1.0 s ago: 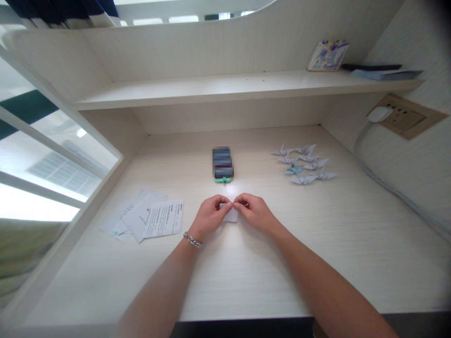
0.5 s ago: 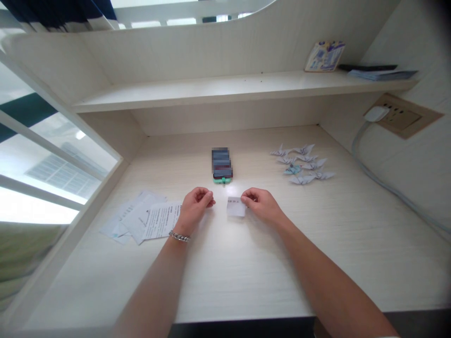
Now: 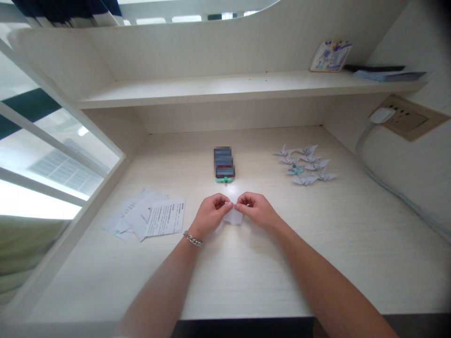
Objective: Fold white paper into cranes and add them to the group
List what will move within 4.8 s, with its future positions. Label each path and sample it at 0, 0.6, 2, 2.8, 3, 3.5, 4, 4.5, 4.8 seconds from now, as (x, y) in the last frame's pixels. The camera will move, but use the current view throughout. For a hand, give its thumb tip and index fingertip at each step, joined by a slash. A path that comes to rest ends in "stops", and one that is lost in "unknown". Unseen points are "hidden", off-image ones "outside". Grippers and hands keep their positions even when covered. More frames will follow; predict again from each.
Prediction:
small folded white paper: (233, 214) (233, 205) (229, 205) (242, 211) (241, 206) (236, 204) (234, 206) stops
left hand: (233, 205)/(231, 206) (229, 199)/(227, 201) (222, 195)/(222, 196) (230, 205)/(231, 204) (233, 204)/(233, 207) (237, 205)/(235, 206) (232, 202)/(232, 200) (230, 200)/(229, 198) (230, 200)/(227, 199)
right hand: (237, 206)/(238, 208) (238, 200)/(238, 199) (239, 201)/(238, 200) (243, 200)/(243, 202) (247, 190)/(244, 195) (238, 203)/(237, 200) stops

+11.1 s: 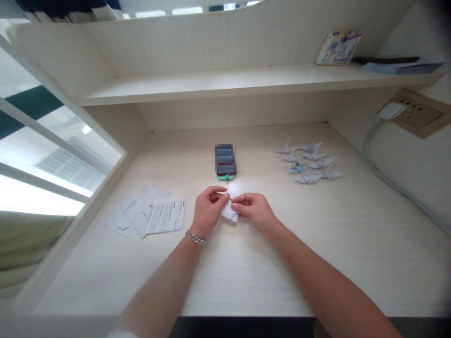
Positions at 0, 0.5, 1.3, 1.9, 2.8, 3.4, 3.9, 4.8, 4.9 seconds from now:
small folded white paper: (230, 210) (230, 211) (231, 210) (228, 209) (227, 206) (235, 214) (218, 202) (228, 205) (229, 205)
left hand: (230, 196)/(228, 191) (231, 200)/(227, 192) (232, 200)/(225, 192) (227, 196)/(215, 188) (225, 195)/(218, 189) (234, 200)/(223, 192) (215, 191)/(205, 185) (225, 195)/(219, 189) (227, 197)/(222, 191)

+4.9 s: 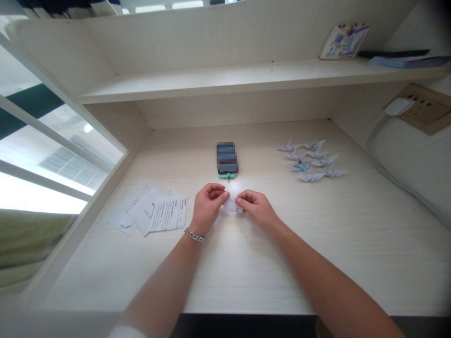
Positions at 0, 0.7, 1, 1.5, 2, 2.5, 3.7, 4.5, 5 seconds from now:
small folded white paper: (231, 204) (239, 219) (240, 213) (233, 194) (237, 196) (237, 202) stops
left hand: (229, 195)/(223, 190) (227, 216)/(234, 206) (227, 206)/(230, 199) (243, 205)/(240, 198) (238, 203)/(236, 199) (237, 202)/(236, 200) (234, 201)/(236, 200) (234, 204)/(236, 205) (233, 203)/(235, 205)
right hand: (236, 201)/(236, 203) (241, 210)/(241, 213) (244, 205)/(243, 208) (242, 193)/(240, 193) (243, 194)/(243, 193) (242, 202)/(243, 202) (244, 199)/(242, 195) stops

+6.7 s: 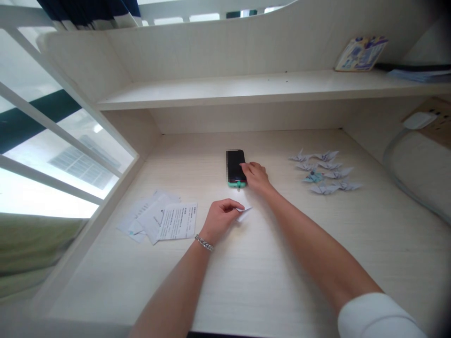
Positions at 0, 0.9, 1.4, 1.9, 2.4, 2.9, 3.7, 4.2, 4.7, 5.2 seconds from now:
small folded white paper: (243, 213) (249, 216) (253, 222) (252, 222) (248, 217) (249, 219) (251, 215) stops
left hand: (242, 211)/(244, 209) (247, 213)/(249, 211) (253, 217)/(254, 217) (253, 218)/(255, 216) (248, 210)/(251, 206) (252, 215)/(250, 206) (255, 219)/(251, 204) (254, 217)/(251, 204) (256, 221)/(251, 204) (253, 215)/(250, 205)
right hand: (244, 164)/(241, 165) (257, 210)/(255, 207) (259, 214)/(255, 214) (258, 216)/(254, 216) (257, 213)/(254, 213) (254, 216)/(251, 217) (257, 212)/(254, 213) stops

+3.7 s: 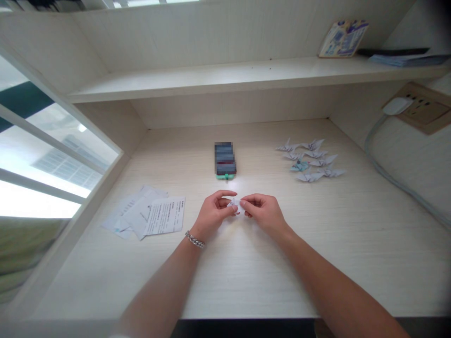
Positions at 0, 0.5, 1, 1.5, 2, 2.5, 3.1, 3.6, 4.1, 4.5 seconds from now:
left hand: (240, 209)/(237, 195) (239, 207)/(237, 195) (240, 210)/(237, 195) (238, 205)/(236, 196) (238, 202)/(236, 204) (238, 203)/(236, 203) (236, 202)/(234, 202) (236, 202)/(235, 204) (236, 202)/(236, 205) (237, 206)/(237, 208)
right hand: (242, 202)/(240, 203) (243, 201)/(241, 203) (242, 201)/(240, 203) (242, 203)/(239, 204) (240, 206)/(237, 206) (242, 203)/(239, 202) (243, 202)/(242, 207) (241, 204)/(242, 211) stops

